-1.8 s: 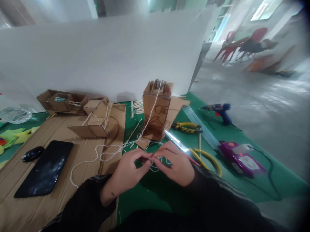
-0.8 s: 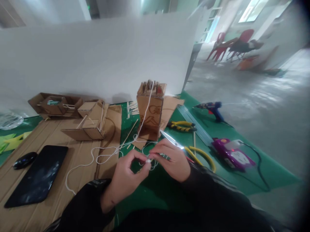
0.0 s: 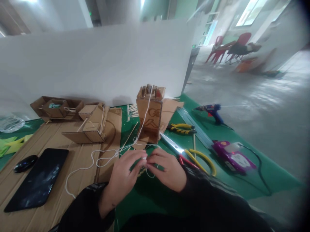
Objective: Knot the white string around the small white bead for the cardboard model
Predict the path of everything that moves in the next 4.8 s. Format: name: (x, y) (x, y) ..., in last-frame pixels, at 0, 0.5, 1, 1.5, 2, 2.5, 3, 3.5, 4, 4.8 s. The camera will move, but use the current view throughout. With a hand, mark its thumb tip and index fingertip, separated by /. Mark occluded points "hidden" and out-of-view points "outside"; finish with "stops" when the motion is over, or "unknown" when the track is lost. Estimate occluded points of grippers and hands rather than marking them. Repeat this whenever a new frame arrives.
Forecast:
small white bead: (145, 159) (145, 160) (145, 161) (138, 151) (136, 151) (137, 152) (140, 154) (137, 151) (139, 153) (143, 157)
short white string: (151, 172) (150, 170) (151, 165) (146, 166) (144, 167) (145, 166) (145, 166) (143, 166) (146, 167) (149, 166)
left hand: (143, 160)/(147, 156) (147, 165)/(150, 166) (144, 163)/(148, 161) (138, 154)/(143, 145) (137, 152)/(136, 142) (137, 153)/(139, 150) (140, 156)/(144, 151) (137, 152)/(140, 148) (143, 159)/(146, 157) (142, 159)/(141, 160)
right hand: (147, 163)/(145, 165) (153, 166)/(147, 169) (151, 154)/(148, 156) (143, 149)/(143, 153) (142, 150)/(142, 153) (142, 149)/(140, 149) (144, 149)/(139, 152) (142, 154)/(141, 159) (149, 158)/(147, 163) (143, 152)/(142, 155)

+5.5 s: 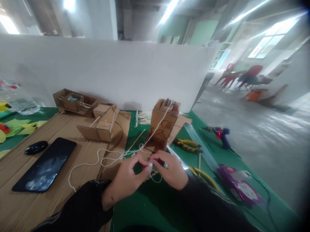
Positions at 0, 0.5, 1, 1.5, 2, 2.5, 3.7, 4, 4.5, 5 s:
small white bead: (151, 165) (149, 162) (149, 162) (149, 164) (144, 158) (150, 164) (151, 166) (150, 166) (147, 161) (147, 160)
short white string: (156, 175) (154, 176) (156, 175) (155, 174) (148, 175) (157, 175) (157, 176) (156, 175) (153, 174) (152, 172)
left hand: (149, 165)/(147, 167) (148, 163)/(151, 161) (149, 163)/(150, 161) (149, 166)/(149, 163) (145, 160)/(143, 160) (148, 165)/(148, 162) (150, 167)/(150, 166) (148, 168)/(147, 169) (148, 162)/(146, 159) (148, 163)/(147, 159)
right hand: (151, 159)/(149, 162) (152, 160)/(150, 167) (154, 158)/(150, 159) (154, 158)/(149, 160) (148, 168)/(146, 172) (157, 161)/(154, 164) (154, 161)/(148, 161) (155, 161)/(153, 163) (155, 163)/(151, 164) (153, 165)/(151, 168)

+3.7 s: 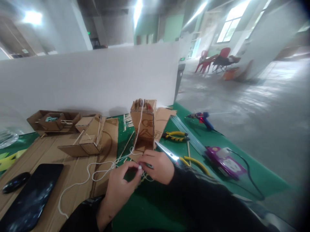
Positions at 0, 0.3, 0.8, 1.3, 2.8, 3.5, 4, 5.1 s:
small white bead: (140, 168) (139, 168) (135, 164) (134, 163) (140, 167) (136, 162) stops
short white string: (146, 177) (146, 175) (142, 175) (140, 174) (149, 173) (142, 169) (141, 171) (141, 168)
left hand: (139, 170)/(139, 168) (138, 171)/(137, 172) (136, 165)/(135, 162) (135, 166)/(134, 162) (141, 168)/(140, 166) (138, 164)/(137, 159) (138, 166)/(136, 161) (140, 165)/(139, 162)
right hand: (141, 162)/(137, 164) (142, 162)/(141, 165) (141, 164)/(139, 166) (140, 167)/(139, 171) (143, 162)/(144, 164) (140, 163)/(142, 167) (137, 168)/(139, 172) (141, 163)/(142, 166)

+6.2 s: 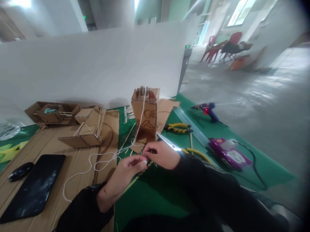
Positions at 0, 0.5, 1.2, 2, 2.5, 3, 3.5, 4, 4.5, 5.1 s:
small white bead: (145, 162) (141, 156) (142, 161) (140, 159) (139, 159) (139, 159) (138, 157) (142, 161) (136, 159) (136, 157)
short white string: (152, 162) (144, 159) (146, 164) (143, 154) (154, 156) (148, 153) (149, 154) (150, 153) (149, 154) (147, 155)
left hand: (146, 162)/(146, 160) (143, 157)/(142, 154) (143, 162)/(139, 153) (143, 160)/(143, 157) (140, 161)/(141, 155) (141, 159)/(140, 157) (139, 159)/(138, 156) (142, 162)/(145, 158) (139, 160)/(135, 157) (137, 159)/(135, 155)
right hand: (144, 153)/(143, 157) (144, 154)/(145, 158) (140, 159)/(142, 163) (142, 160)/(141, 165) (148, 144)/(150, 147) (148, 142)/(152, 147) (158, 139)/(161, 142) (159, 137)/(163, 140) (157, 141)/(163, 145) (145, 147)/(150, 154)

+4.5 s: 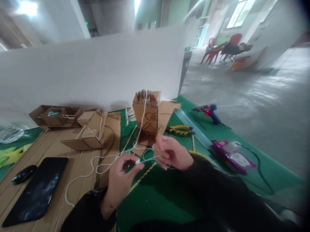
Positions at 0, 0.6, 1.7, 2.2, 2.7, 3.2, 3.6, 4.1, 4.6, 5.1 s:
small white bead: (138, 162) (138, 160) (135, 160) (140, 163) (145, 158) (143, 161) (144, 158) (141, 160) stops
short white string: (151, 157) (149, 158) (142, 167) (142, 170) (145, 165) (142, 175) (143, 169) (140, 174) (141, 169) (140, 172)
left hand: (141, 163)/(137, 160) (139, 162)/(137, 158) (136, 162)/(134, 163) (138, 166)/(140, 168) (134, 161)/(138, 157) (139, 161)/(141, 168) (140, 160)/(143, 162) stops
right hand: (159, 144)/(165, 148) (147, 150)/(152, 157) (142, 156)/(145, 171) (142, 164)/(138, 161) (144, 158)/(143, 158) (143, 161)/(140, 160) (143, 157)/(142, 159) (142, 160)/(138, 159) (145, 162)/(137, 161) (140, 163)/(138, 159)

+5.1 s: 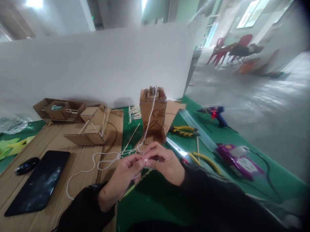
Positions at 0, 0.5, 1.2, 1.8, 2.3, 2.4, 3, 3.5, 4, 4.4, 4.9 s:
short white string: (143, 171) (144, 168) (147, 166) (146, 166) (147, 167) (147, 167) (146, 167) (148, 167) (146, 169) (153, 162) (147, 169)
left hand: (143, 159)/(147, 159) (144, 160)/(148, 156) (143, 157)/(146, 159) (143, 157)/(144, 155) (141, 159)/(142, 155) (141, 159)/(144, 154) (142, 158)/(144, 159) (143, 158)/(148, 158) (144, 160)/(149, 158) (144, 160)/(146, 165) (143, 159)/(148, 160)

